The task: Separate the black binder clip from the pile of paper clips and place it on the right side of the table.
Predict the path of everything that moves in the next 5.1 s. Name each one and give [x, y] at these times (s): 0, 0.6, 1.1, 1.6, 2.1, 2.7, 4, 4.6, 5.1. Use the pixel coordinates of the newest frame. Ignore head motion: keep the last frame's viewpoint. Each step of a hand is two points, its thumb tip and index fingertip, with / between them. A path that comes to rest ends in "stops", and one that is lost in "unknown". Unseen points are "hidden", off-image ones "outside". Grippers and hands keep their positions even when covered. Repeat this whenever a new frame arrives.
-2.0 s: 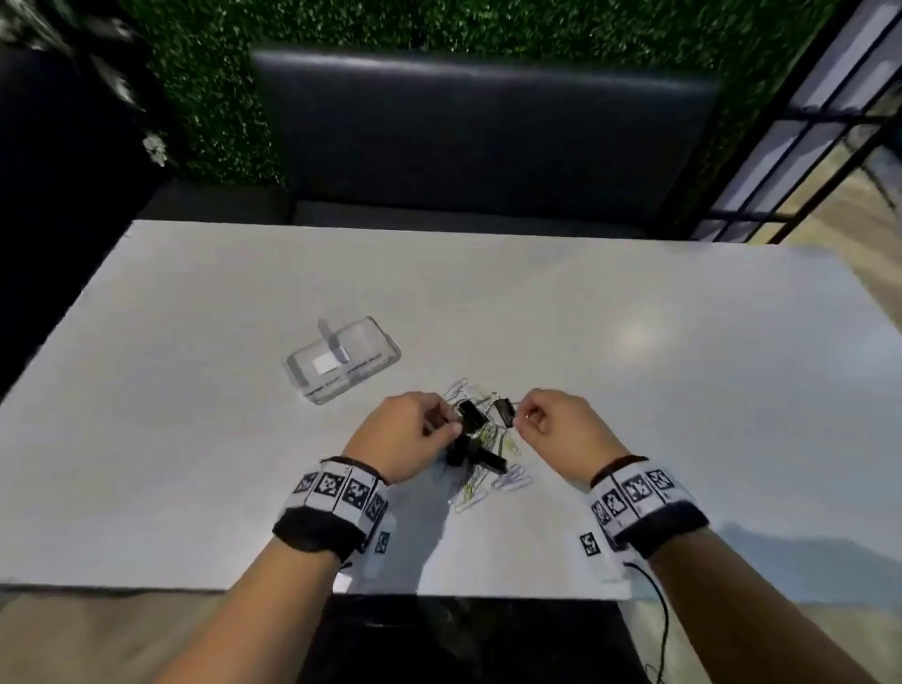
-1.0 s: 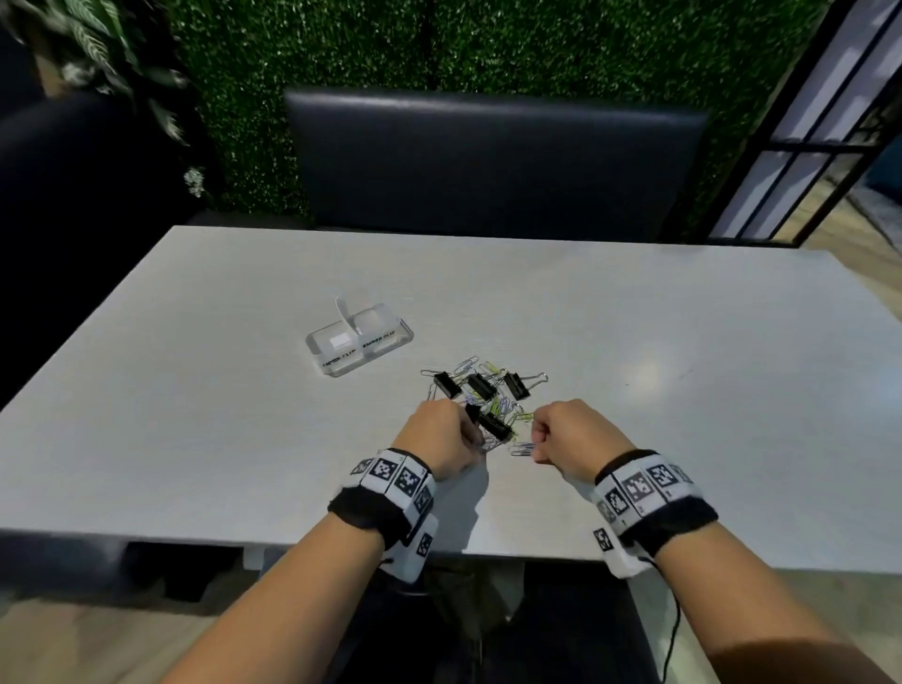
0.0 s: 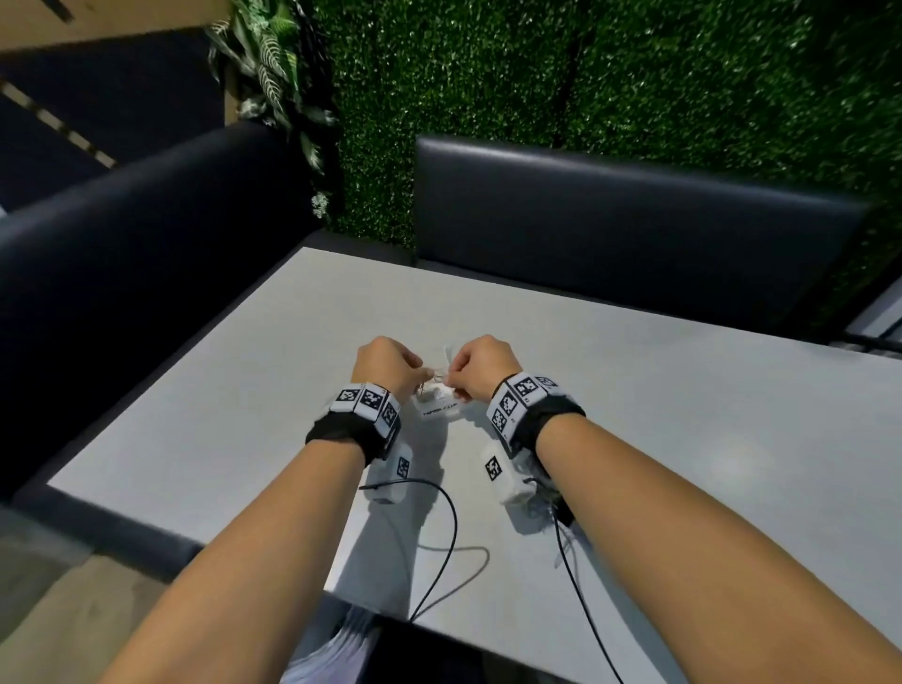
black binder clip: hidden hidden [562, 474] [521, 467] [484, 461] stops
black binder clip: [599, 521] [597, 518] [651, 493] [682, 505] [713, 518] stops
bunch of white paper clips: hidden hidden hidden hidden hidden hidden [491, 383] [418, 349] hidden
left hand: [432, 374]/[419, 373] [577, 531]/[578, 486] [577, 510]/[569, 464] [537, 462]/[536, 438] [586, 509]/[576, 499] [582, 492]/[579, 490] [484, 374]/[483, 368] [428, 354]/[420, 363] [581, 525]/[565, 518]
right hand: [446, 382]/[451, 383] [601, 546]/[594, 506] [645, 525]/[637, 479] [651, 490]/[656, 486] [603, 508]/[612, 506] [629, 507]/[629, 505] [537, 403]/[532, 402] [469, 365]/[462, 371] [630, 514]/[634, 507]

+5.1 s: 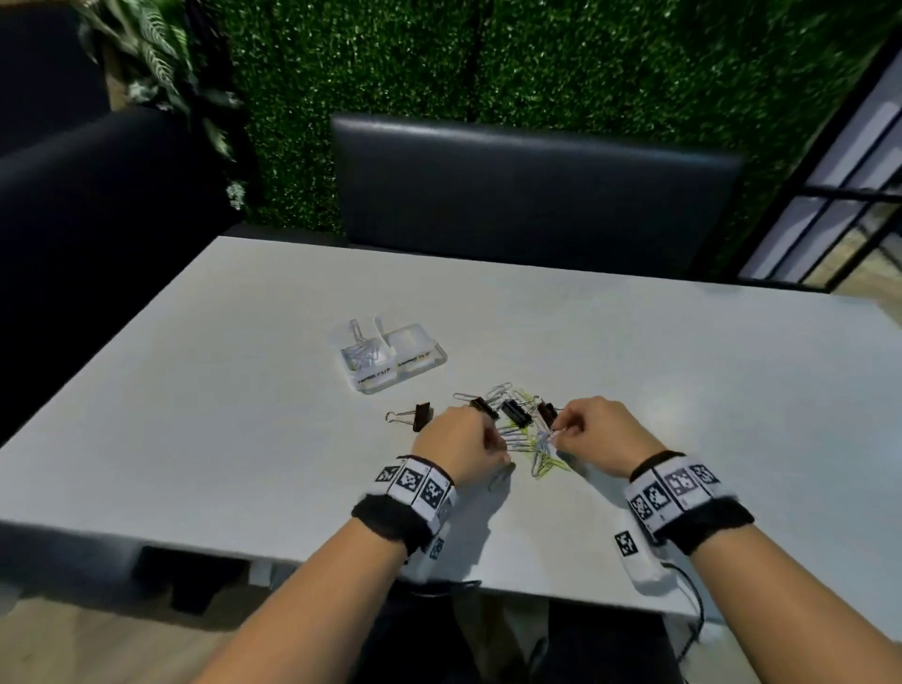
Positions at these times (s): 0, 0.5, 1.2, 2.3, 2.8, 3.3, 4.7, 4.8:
bunch of white and green paper clips: hidden hidden [530, 447] [439, 345] [371, 336] hidden hidden hidden
bunch of white paper clips: hidden hidden hidden [383, 351] [351, 328] hidden hidden hidden
left hand: [510, 457]/[497, 455] [499, 456]/[506, 451] [505, 436]/[501, 428] [383, 335]/[380, 330] [340, 310]/[340, 316] [356, 309]/[351, 341] [522, 447]/[513, 436] [536, 468]/[529, 447]
right hand: [553, 442]/[556, 436] [549, 454]/[552, 450] [526, 441]/[550, 449] [438, 329]/[437, 334] [370, 323]/[374, 327] [416, 339]/[427, 323] [572, 430]/[569, 431] [566, 452]/[566, 447]

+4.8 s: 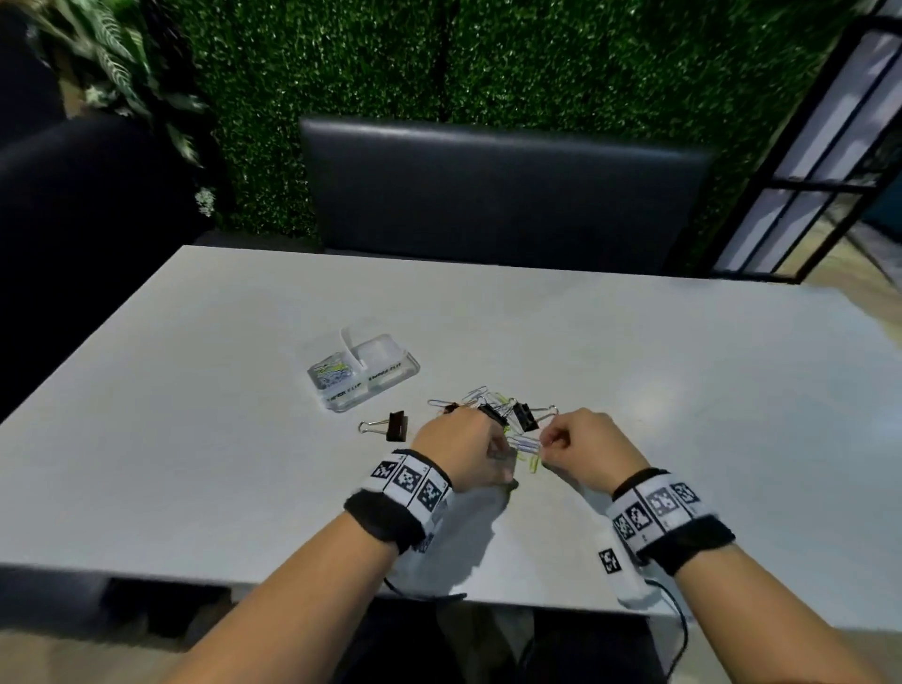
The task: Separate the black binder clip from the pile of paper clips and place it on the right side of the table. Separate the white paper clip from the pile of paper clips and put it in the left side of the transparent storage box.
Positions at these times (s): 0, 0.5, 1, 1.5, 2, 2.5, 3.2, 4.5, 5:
black binder clip: [526, 416] [526, 416] [526, 416] [512, 414] [499, 413] [487, 411] [517, 364] [560, 380] [576, 384]
black binder clip: [492, 415] [492, 415] [492, 415] [480, 416] [469, 417] [458, 419] [462, 423] [525, 380] [525, 380]
bunch of green and white paper clips: hidden [526, 447] [451, 396] [375, 344] hidden hidden hidden hidden hidden
left hand: [512, 474]/[505, 452] [493, 465]/[490, 456] [488, 428]/[484, 427] [328, 334]/[324, 339] [357, 333]/[357, 339] [463, 431]/[466, 404] [460, 427]/[450, 413] [447, 418]/[445, 407] [453, 451]/[456, 439]
right hand: [542, 456]/[542, 450] [533, 456]/[538, 451] [542, 421]/[547, 435] [375, 341]/[379, 351] [413, 341]/[414, 351] [480, 429]/[481, 402] [512, 375]/[514, 359] [560, 390]/[555, 376] [484, 452]/[510, 415]

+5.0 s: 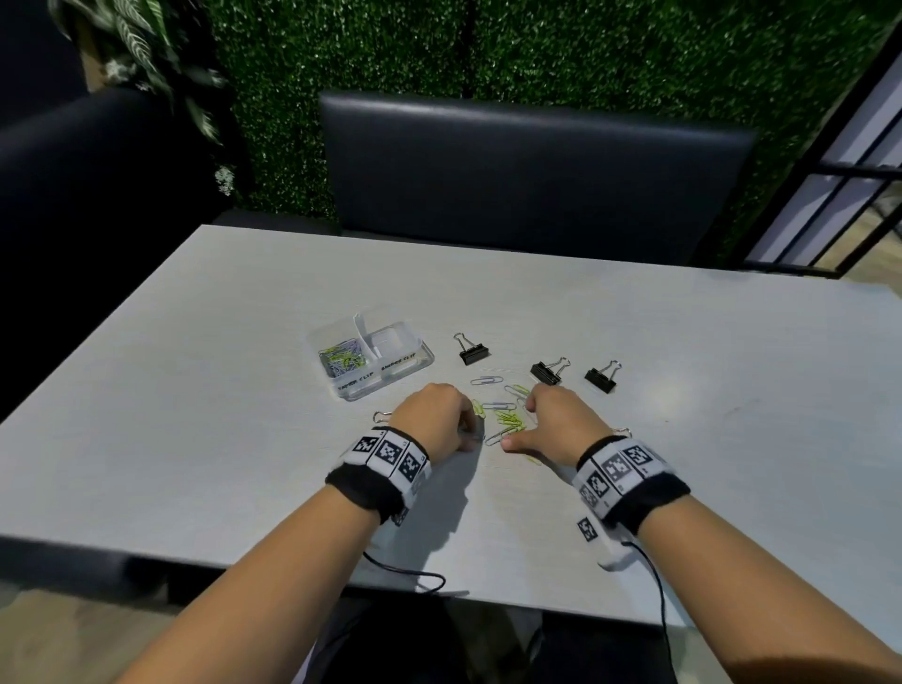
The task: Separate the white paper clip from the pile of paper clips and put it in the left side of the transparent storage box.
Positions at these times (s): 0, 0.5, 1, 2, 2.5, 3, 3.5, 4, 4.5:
white paper clip: hidden hidden hidden hidden hidden hidden hidden [445, 355] [342, 332]
left hand: [469, 444]/[473, 432] [463, 444]/[474, 440] [475, 443]/[477, 436] [347, 329]/[337, 334] [450, 379]/[443, 373] [478, 429]/[473, 412] [465, 427]/[456, 420] [407, 347]/[399, 353] [318, 322]/[320, 329]
right hand: [501, 447]/[529, 410] [544, 425]/[535, 433] [529, 458]/[535, 424] [370, 344]/[377, 354] [503, 361]/[502, 366] [524, 441]/[528, 415] [530, 422]/[526, 432] [460, 367]/[465, 373] [354, 342]/[364, 347]

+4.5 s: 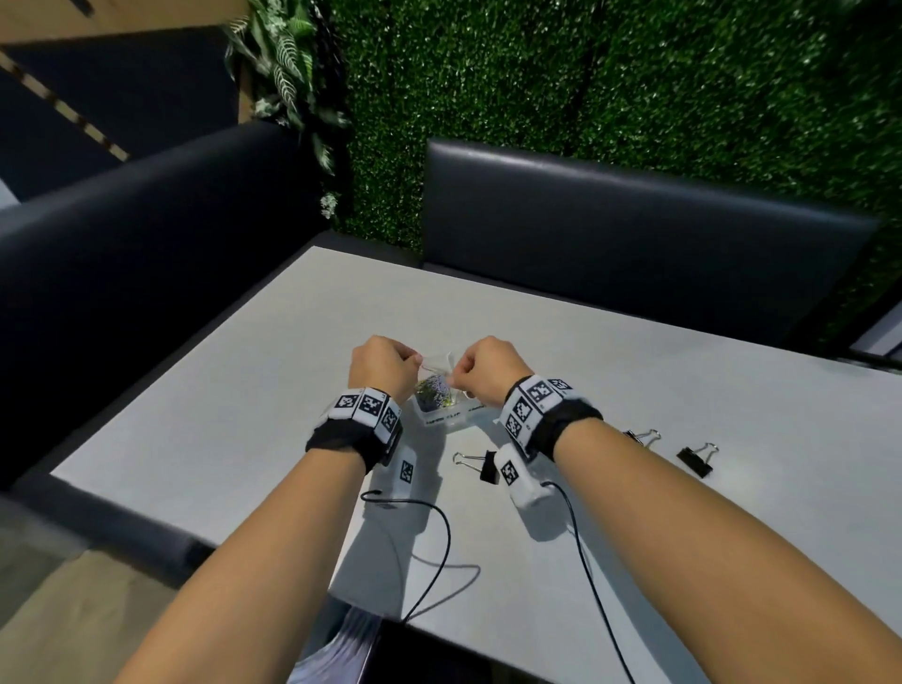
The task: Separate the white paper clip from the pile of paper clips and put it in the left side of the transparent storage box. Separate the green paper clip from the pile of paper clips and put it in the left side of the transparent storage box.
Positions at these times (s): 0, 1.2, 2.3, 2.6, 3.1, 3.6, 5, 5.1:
left hand: [418, 356]/[418, 362] [559, 473]/[572, 458] [558, 472]/[575, 475] [559, 469]/[561, 471] [423, 371]/[429, 389] [503, 378]/[497, 384] [572, 455]/[578, 471] [574, 441]/[576, 460]
right hand: [450, 381]/[460, 387] [625, 482]/[609, 468] [620, 477]/[616, 481] [625, 479]/[618, 471] [482, 392]/[480, 391] [598, 411]/[597, 414] [648, 497]/[653, 487] [639, 512]/[645, 495]

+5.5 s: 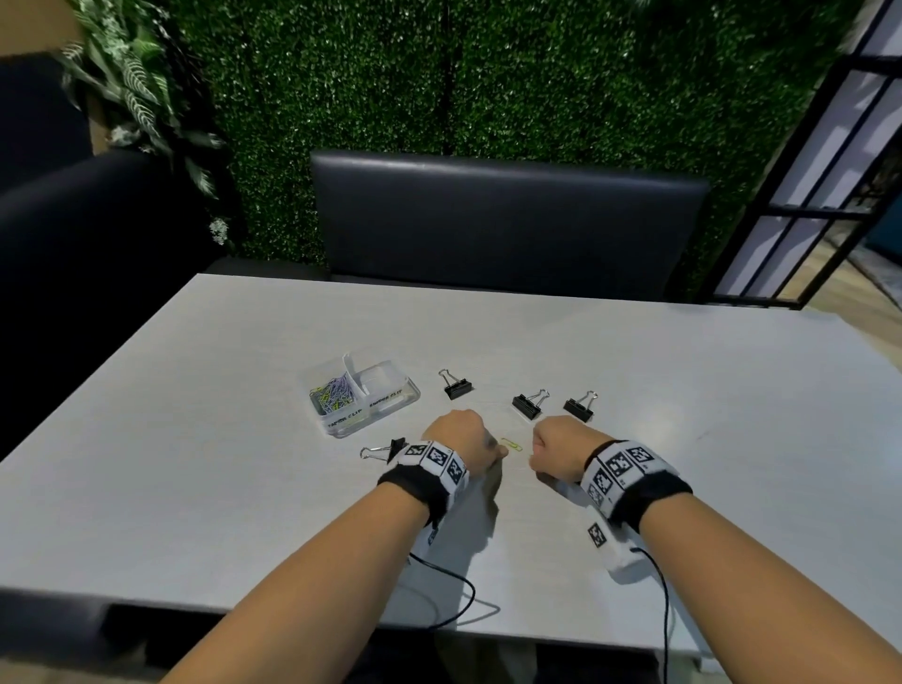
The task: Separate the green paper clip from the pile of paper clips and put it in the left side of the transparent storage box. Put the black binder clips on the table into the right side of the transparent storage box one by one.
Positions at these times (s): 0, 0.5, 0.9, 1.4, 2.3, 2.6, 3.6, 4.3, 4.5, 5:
black binder clip: hidden hidden hidden hidden [574, 467] hidden hidden [588, 423] hidden hidden
black binder clip: [578, 409] [578, 409] [578, 409] [578, 409] [578, 409] [578, 409] [578, 409] [578, 409] [579, 409] [527, 383]
black binder clip: [527, 406] [527, 406] [527, 406] [527, 406] [527, 406] hidden hidden [534, 405] [527, 403] [394, 346]
left hand: [504, 444]/[471, 456] [488, 439]/[475, 449] [464, 420]/[473, 428] [386, 380]/[394, 386] [409, 415]/[397, 420] [405, 463]/[396, 444] [394, 341]/[408, 332] [530, 412]/[541, 405] [525, 409]/[535, 401] [403, 350]/[405, 344]
right hand: [535, 458]/[544, 455] [524, 421]/[523, 427] [507, 439]/[512, 442] [439, 383]/[432, 392] [486, 366]/[484, 371] [438, 397]/[438, 378] [420, 361]/[421, 350] [582, 441]/[579, 430] [585, 382]/[597, 384] [519, 388]/[520, 383]

